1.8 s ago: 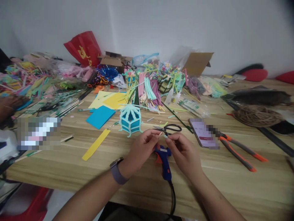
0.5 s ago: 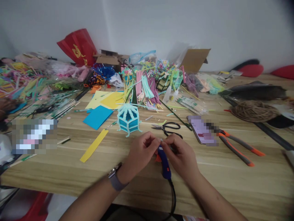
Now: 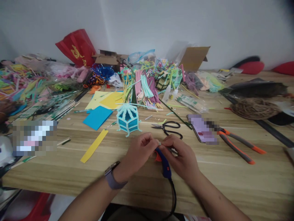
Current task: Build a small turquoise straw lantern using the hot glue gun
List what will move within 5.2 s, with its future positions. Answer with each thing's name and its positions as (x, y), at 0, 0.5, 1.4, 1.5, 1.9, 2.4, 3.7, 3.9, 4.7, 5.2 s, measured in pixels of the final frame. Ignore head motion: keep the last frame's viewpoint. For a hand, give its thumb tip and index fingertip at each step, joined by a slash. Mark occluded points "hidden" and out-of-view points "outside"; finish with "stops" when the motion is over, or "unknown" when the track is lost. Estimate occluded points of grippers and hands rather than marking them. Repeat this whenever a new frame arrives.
thin wooden skewer: hidden (155, 164) (154, 156) (154, 157) (155, 153) (160, 130) (183, 141) (184, 143) (188, 148) (185, 147)
small turquoise straw piece: (159, 143) (161, 159) (161, 152) (161, 152) (163, 149) (161, 148) (155, 141) (155, 142) (155, 144) (155, 146)
left hand: (159, 140)/(152, 149) (162, 162)/(156, 163) (162, 147)/(154, 155) (163, 147)/(155, 156) (154, 139)/(155, 145) (160, 143)/(158, 153) (147, 145)/(150, 146) (150, 146)/(152, 147) (155, 139)/(153, 152) (156, 143)/(151, 155)
right hand: (161, 145)/(162, 150) (160, 160)/(158, 154) (161, 151)/(162, 153) (162, 152)/(162, 154) (165, 148)/(166, 151) (165, 147)/(162, 148) (159, 142)/(156, 143) (160, 142)/(157, 143) (161, 146)/(155, 145) (159, 147)/(154, 147)

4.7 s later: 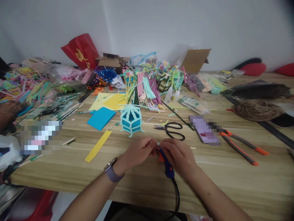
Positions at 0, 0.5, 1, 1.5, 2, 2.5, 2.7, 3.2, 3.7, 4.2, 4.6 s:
thin wooden skewer: (191, 148) (188, 147) hidden hidden hidden hidden hidden hidden hidden hidden (173, 162)
small turquoise straw piece: (158, 144) (158, 146) (156, 146) (155, 146) (156, 146) (156, 146) (154, 146) (155, 147) (156, 146) (156, 146) (157, 151)
left hand: (158, 139)/(156, 152) (160, 143)/(155, 155) (155, 146)/(154, 152) (154, 146)/(154, 150) (153, 148)/(155, 150) (155, 142)/(151, 153) (153, 144)/(150, 152) (153, 145)/(154, 150) (156, 142)/(151, 153) (155, 145)/(153, 151) (154, 149)/(155, 153)
right hand: (164, 146)/(159, 145) (162, 147)/(158, 147) (159, 145)/(156, 146) (159, 145)/(155, 146) (157, 146)/(158, 150) (160, 148)/(156, 149) (158, 149)/(154, 148) (157, 146)/(157, 153) (160, 148)/(156, 149) (158, 147)/(156, 151) (156, 149)/(159, 156)

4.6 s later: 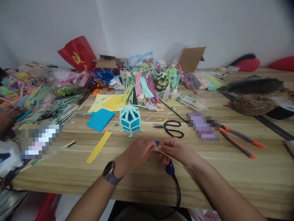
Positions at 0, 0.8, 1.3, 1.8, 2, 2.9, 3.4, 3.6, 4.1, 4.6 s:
thin wooden skewer: (172, 158) (173, 162) (177, 164) (177, 163) (176, 164) (178, 165) (175, 161) (175, 161) (175, 161) hidden
left hand: (154, 146)/(155, 151) (154, 142)/(148, 152) (156, 146)/(153, 153) (157, 147)/(156, 149) (155, 142)/(152, 151) (157, 147)/(155, 152) (156, 144)/(155, 148) (155, 144)/(150, 152) (156, 146)/(155, 152) (154, 142)/(150, 149)

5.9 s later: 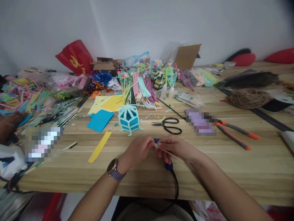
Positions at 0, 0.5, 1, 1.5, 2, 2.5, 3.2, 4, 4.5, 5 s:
thin wooden skewer: (174, 156) (174, 157) (174, 157) (174, 161) (171, 157) (166, 147) (160, 136) (151, 118) (157, 115) (147, 95)
small turquoise straw piece: (156, 145) (156, 144) (158, 147) (158, 149) (154, 144) (155, 142) (144, 139) (149, 135) (152, 131) (145, 110)
left hand: (153, 142)/(152, 148) (154, 140)/(152, 146) (155, 143)/(152, 150) (155, 146)/(154, 151) (155, 144)/(156, 144) (155, 142)/(155, 142) (150, 138)/(151, 141) (149, 132)/(148, 133) (156, 132)/(153, 131) (130, 120)/(131, 103)
right hand: (156, 145)/(158, 153) (154, 145)/(159, 154) (159, 148)/(157, 153) (159, 151)/(158, 157) (156, 148)/(158, 152) (155, 142)/(159, 149) (195, 123)/(192, 122) (226, 130)/(232, 132) (155, 118)/(157, 120) (144, 97)/(148, 96)

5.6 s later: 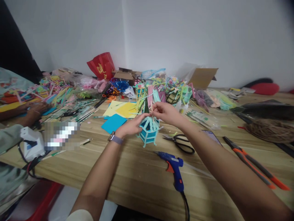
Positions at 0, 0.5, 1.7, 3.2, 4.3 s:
thin wooden skewer: (153, 106) (152, 106) (152, 106) (186, 126) (180, 137)
small turquoise straw piece: (152, 117) (152, 118) (151, 117) (179, 137) (176, 154)
left hand: (140, 129)/(151, 115) (140, 129)/(150, 116) (140, 129)/(150, 116) (176, 138)/(177, 136) (185, 152)/(178, 153)
right hand: (152, 114)/(154, 113) (150, 114)/(153, 113) (150, 113)/(152, 113) (185, 128)/(187, 128) unknown

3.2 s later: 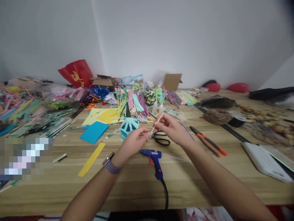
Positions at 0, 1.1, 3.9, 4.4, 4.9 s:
orange and gray pliers: (206, 141) hidden (166, 152) (154, 140) (147, 132)
thin wooden skewer: (158, 122) (156, 133) hidden (142, 136) (142, 136)
small turquoise straw piece: (152, 132) (153, 147) hidden (145, 151) (137, 148)
left hand: (150, 134)/(152, 132) (159, 144)/(155, 147) unknown

